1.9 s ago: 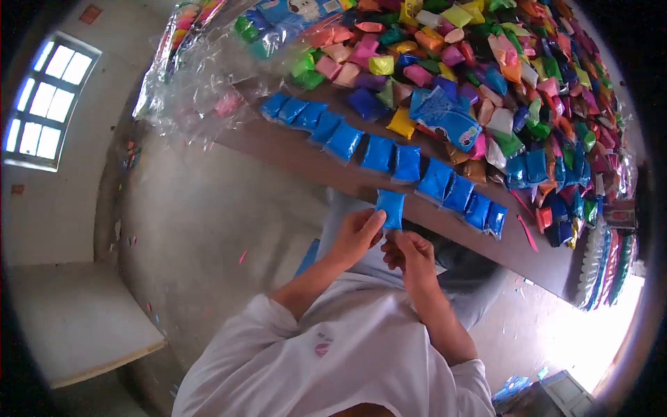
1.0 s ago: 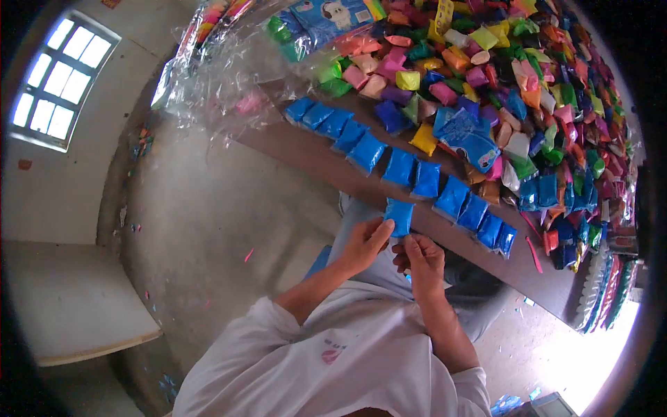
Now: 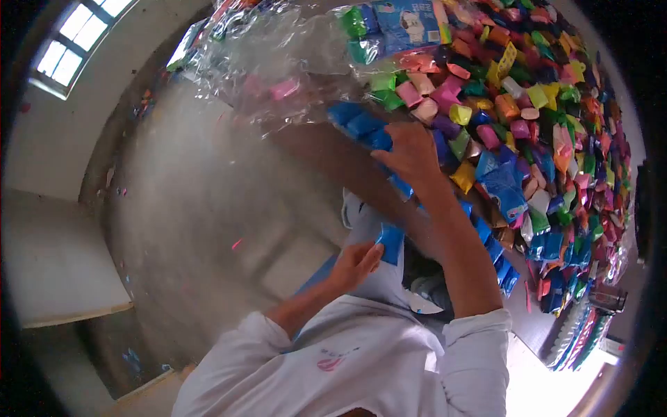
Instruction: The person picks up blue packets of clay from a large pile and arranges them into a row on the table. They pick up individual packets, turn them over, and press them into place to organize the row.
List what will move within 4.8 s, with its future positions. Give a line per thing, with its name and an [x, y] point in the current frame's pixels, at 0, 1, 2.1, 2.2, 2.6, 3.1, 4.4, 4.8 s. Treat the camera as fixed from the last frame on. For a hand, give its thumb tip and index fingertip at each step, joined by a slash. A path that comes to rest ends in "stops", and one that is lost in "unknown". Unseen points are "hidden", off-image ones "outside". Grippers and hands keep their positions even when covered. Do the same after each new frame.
blue clay packet: [390, 243] [421, 241] [439, 239] stops
blue clay packet: [381, 140] [455, 202] [474, 270] [470, 274] [458, 277] [442, 279] [426, 276] [424, 280]
left hand: [378, 245]/[375, 264] [413, 239]/[403, 261] [431, 235]/[418, 252] [433, 237]/[421, 253] [424, 257]/[414, 280] [446, 285]/[428, 298] [422, 279]/[411, 296] [423, 282]/[410, 295]
right hand: [378, 152]/[392, 135] [483, 206]/[477, 208] [485, 289]/[482, 286] [482, 292]/[479, 289] [468, 293]/[467, 294] [450, 288]/[445, 290] [436, 283]/[430, 285] [435, 287]/[429, 290]

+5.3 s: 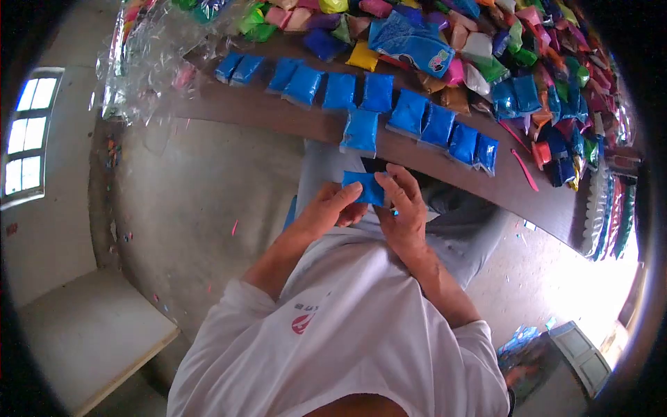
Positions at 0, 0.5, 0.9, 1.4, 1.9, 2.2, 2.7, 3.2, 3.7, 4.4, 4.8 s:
blue clay packet: [361, 130] [361, 130] [361, 130] [361, 130] [361, 130] [361, 130] [359, 125] [330, 138] [258, 74] stops
blue clay packet: [365, 189] [381, 185] [379, 190] [378, 196] [413, 169] [413, 158] [360, 140] [350, 152] [373, 171] [378, 181] [372, 173]
left hand: [354, 182]/[359, 213] [348, 180]/[357, 207] [369, 195]/[368, 210] [370, 194]/[363, 215] [337, 159]/[353, 182] [349, 148]/[357, 169] [333, 138]/[353, 165] [311, 139]/[329, 164] [239, 70]/[251, 94] [243, 61]/[238, 81] [229, 90]/[248, 109]
right hand: [385, 198]/[383, 175] [399, 192]/[389, 208] [395, 199]/[386, 212] [387, 204]/[386, 212] [421, 184]/[430, 176] [417, 170]/[426, 158] [372, 150]/[371, 129] [360, 168]/[363, 152] [385, 182]/[390, 167] [389, 189]/[390, 179] [382, 180]/[382, 171]

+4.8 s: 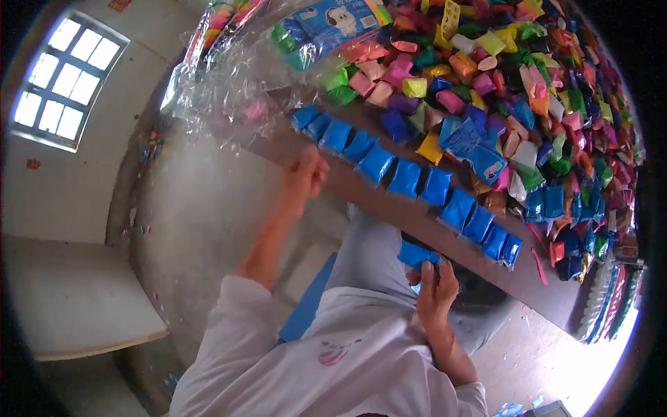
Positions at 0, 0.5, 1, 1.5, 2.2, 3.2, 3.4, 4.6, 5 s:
blue clay packet: [418, 256] [385, 220] [326, 224] [337, 214] [355, 221] [395, 250] [397, 250] [393, 243] [394, 242]
darker blue clay packet: [437, 186] [437, 186] [437, 186] [437, 186] [437, 186] [437, 186] [437, 186] [436, 177] [448, 200]
left hand: [312, 149]/[323, 171] [369, 208]/[372, 230] [309, 216]/[321, 236] [321, 209]/[331, 227] [342, 212]/[345, 229] [394, 243]/[393, 256] [396, 244]/[393, 258] [386, 232]/[377, 254] [385, 229]/[378, 253]
right hand: [425, 265]/[426, 257] [395, 222]/[397, 226] [326, 152]/[325, 132] [388, 161]/[386, 153] [373, 228]/[365, 233] [412, 241]/[405, 243] [418, 239]/[404, 248] [438, 193]/[448, 175] [469, 215]/[461, 213]

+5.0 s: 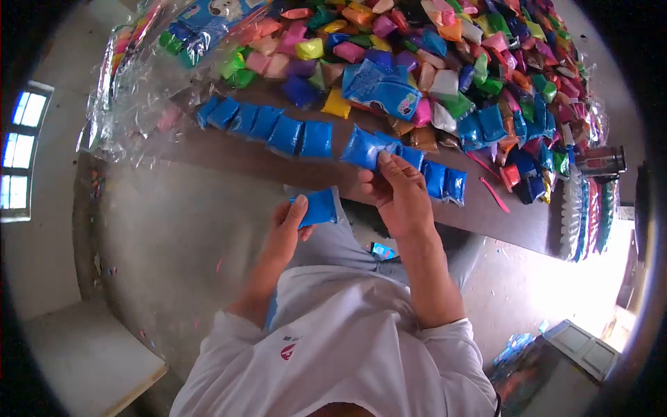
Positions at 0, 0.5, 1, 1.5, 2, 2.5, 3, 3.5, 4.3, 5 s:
blue clay packet: [317, 207] [315, 205] [312, 205] [305, 206] [306, 206] [338, 216] [349, 226] [321, 224] [303, 223] [282, 217]
darker blue clay packet: [364, 149] [366, 156] [352, 163] [351, 132] [349, 137] stops
left hand: [303, 196]/[304, 224] [301, 195]/[305, 224] [293, 193]/[303, 219] [286, 196]/[295, 222] [288, 197]/[293, 223] [328, 205]/[327, 227] [339, 214]/[335, 234] [305, 214]/[304, 237] [280, 212]/[286, 236] [259, 210]/[269, 232]
right hand: [388, 157]/[378, 157] [387, 165]/[376, 165] [367, 184]/[372, 172] [342, 166]/[347, 146] [351, 159]/[353, 140] [349, 225]/[347, 221] [422, 200]/[437, 180] [378, 174]/[383, 146] [281, 154]/[277, 124] [232, 145]/[226, 117]

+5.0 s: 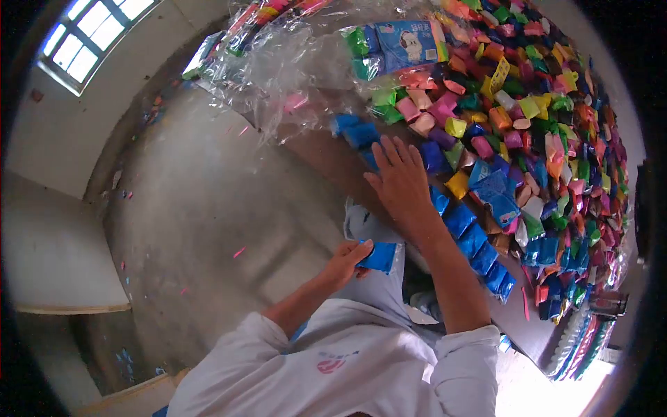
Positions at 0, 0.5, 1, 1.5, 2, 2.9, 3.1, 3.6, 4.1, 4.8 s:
blue clay packet: [378, 255] [357, 233] [507, 308] stops
left hand: [369, 242]/[364, 264] [344, 223]/[348, 240] [446, 283]/[434, 294] [423, 298]/[417, 298] [425, 296]/[422, 296] [428, 302]/[419, 301] [429, 302]/[419, 301] [430, 298]/[425, 296] unknown
right hand: [373, 174]/[381, 147] [377, 231]/[378, 226] [510, 320]/[521, 311] [494, 339]/[511, 331] [505, 324]/[516, 321] [459, 324]/[468, 315] [492, 297]/[509, 285] [481, 270]/[498, 254] [453, 246]/[469, 229] [444, 235]/[470, 212]

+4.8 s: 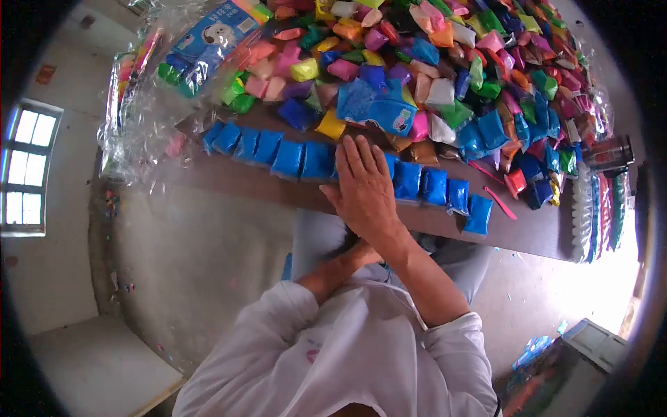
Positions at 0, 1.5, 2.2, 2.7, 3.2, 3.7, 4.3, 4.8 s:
right hand: [331, 186]/[344, 147] [372, 194]/[402, 155] [394, 209]/[428, 174] [476, 231]/[498, 210] [479, 230]/[493, 209] [435, 229]/[455, 206] [480, 233]/[490, 218] [497, 247]/[504, 237]

